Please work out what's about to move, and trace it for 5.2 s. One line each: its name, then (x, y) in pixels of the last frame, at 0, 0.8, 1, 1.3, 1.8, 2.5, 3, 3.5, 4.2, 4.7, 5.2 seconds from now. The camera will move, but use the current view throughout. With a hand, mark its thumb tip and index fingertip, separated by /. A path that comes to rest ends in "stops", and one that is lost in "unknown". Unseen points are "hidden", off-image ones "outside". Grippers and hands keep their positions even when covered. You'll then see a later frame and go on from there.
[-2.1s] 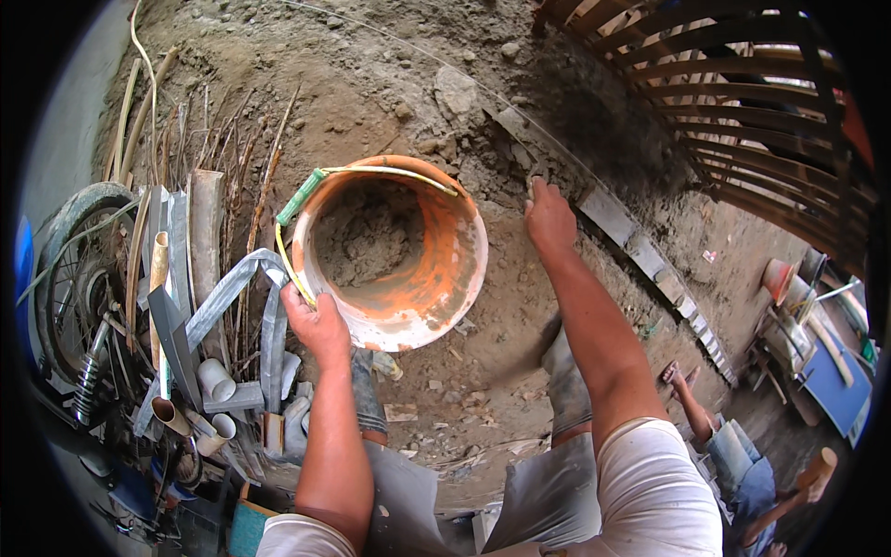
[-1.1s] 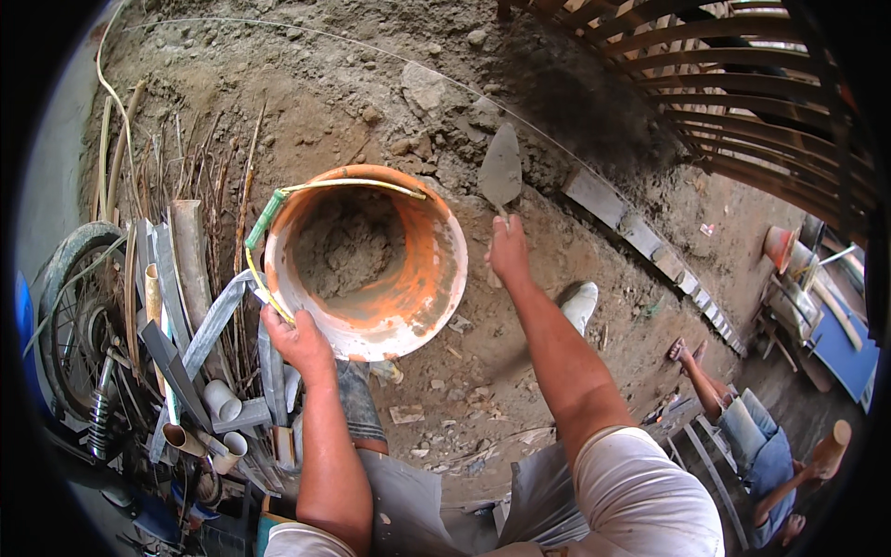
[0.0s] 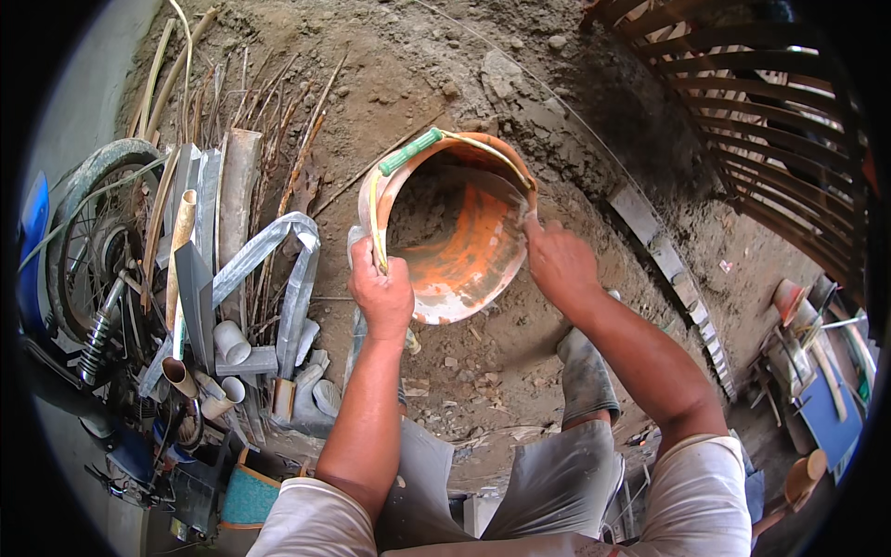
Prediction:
orange bucket with green handle grip: (447, 227) (430, 227) (420, 227) (412, 227) (409, 225) (419, 222) (418, 222) (431, 225) (411, 229) (405, 225) (397, 220)
metal trowel with wooden handle: (504, 195) (451, 276) (476, 259) (546, 153) (507, 109) (524, 144) (568, 196) (472, 199) (420, 267) (530, 128) (511, 111)
left hand: (387, 260)/(376, 242) (361, 260)/(349, 244) (355, 261)/(343, 246) (353, 263)/(342, 246) (351, 266)/(340, 248) (348, 265)/(336, 246) (350, 261)/(338, 245) (382, 255)/(372, 235) (356, 261)/(346, 246) stops
right hand: (538, 249)/(538, 240) (501, 313)/(493, 289) (532, 321)/(528, 292) (552, 225)/(566, 198) (532, 162)/(541, 152) (540, 188)/(547, 184) (571, 249)/(580, 229) (510, 250)/(503, 228) (477, 316)/(472, 291) (550, 204)/(558, 168) (540, 161)/(543, 158)

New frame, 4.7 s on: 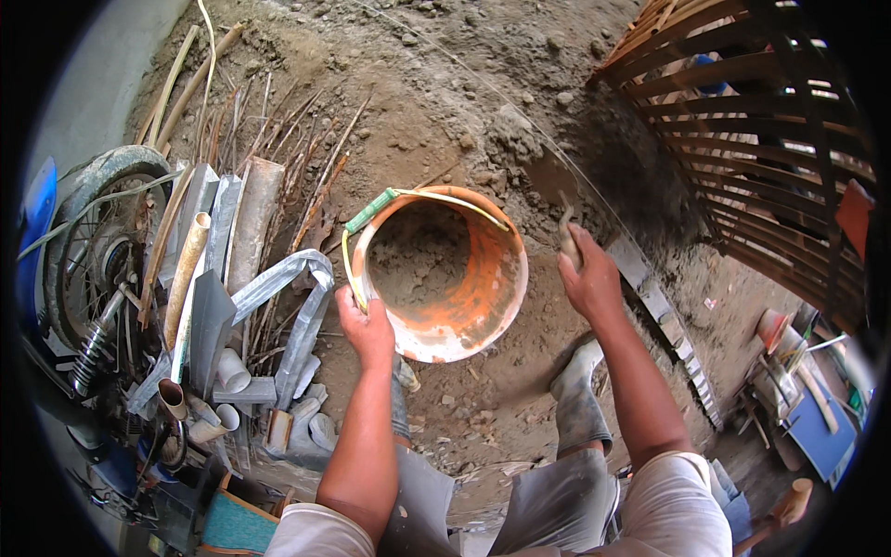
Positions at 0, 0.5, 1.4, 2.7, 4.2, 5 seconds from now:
orange bucket with green handle grip: (440, 273) (432, 267) (442, 265) (461, 335) hidden hidden
metal trowel with wooden handle: (557, 191) (532, 168) (535, 179) (486, 362) hidden hidden
left hand: (372, 300)/(363, 285) (372, 300)/(362, 285) (368, 295)/(357, 278) (315, 487)/(311, 441) (698, 504)/(703, 482) (700, 489)/(702, 474)
right hand: (562, 256)/(571, 223) (551, 214)/(553, 211) (549, 229)/(557, 219) (543, 519)/(555, 495) (581, 525)/(577, 515) (561, 531)/(559, 526)

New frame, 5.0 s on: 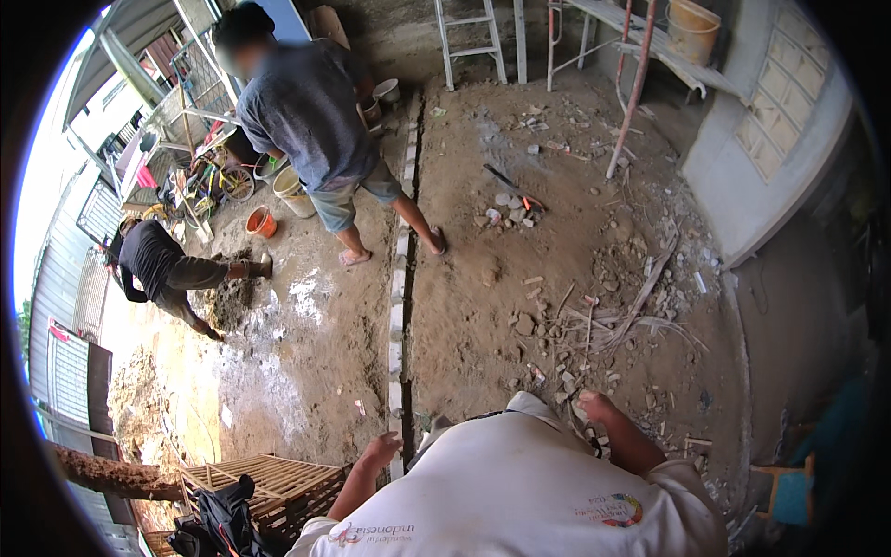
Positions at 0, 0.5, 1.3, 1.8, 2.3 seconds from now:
left hand: (397, 443)/(394, 435) (399, 397)/(395, 395) (395, 263)/(393, 267) (385, 222)/(381, 228) (366, 152)/(364, 157)
right hand: (576, 405)/(577, 401) (582, 358)/(582, 357) (553, 257)/(554, 260) (507, 142)/(510, 143) (492, 136)/(494, 140)

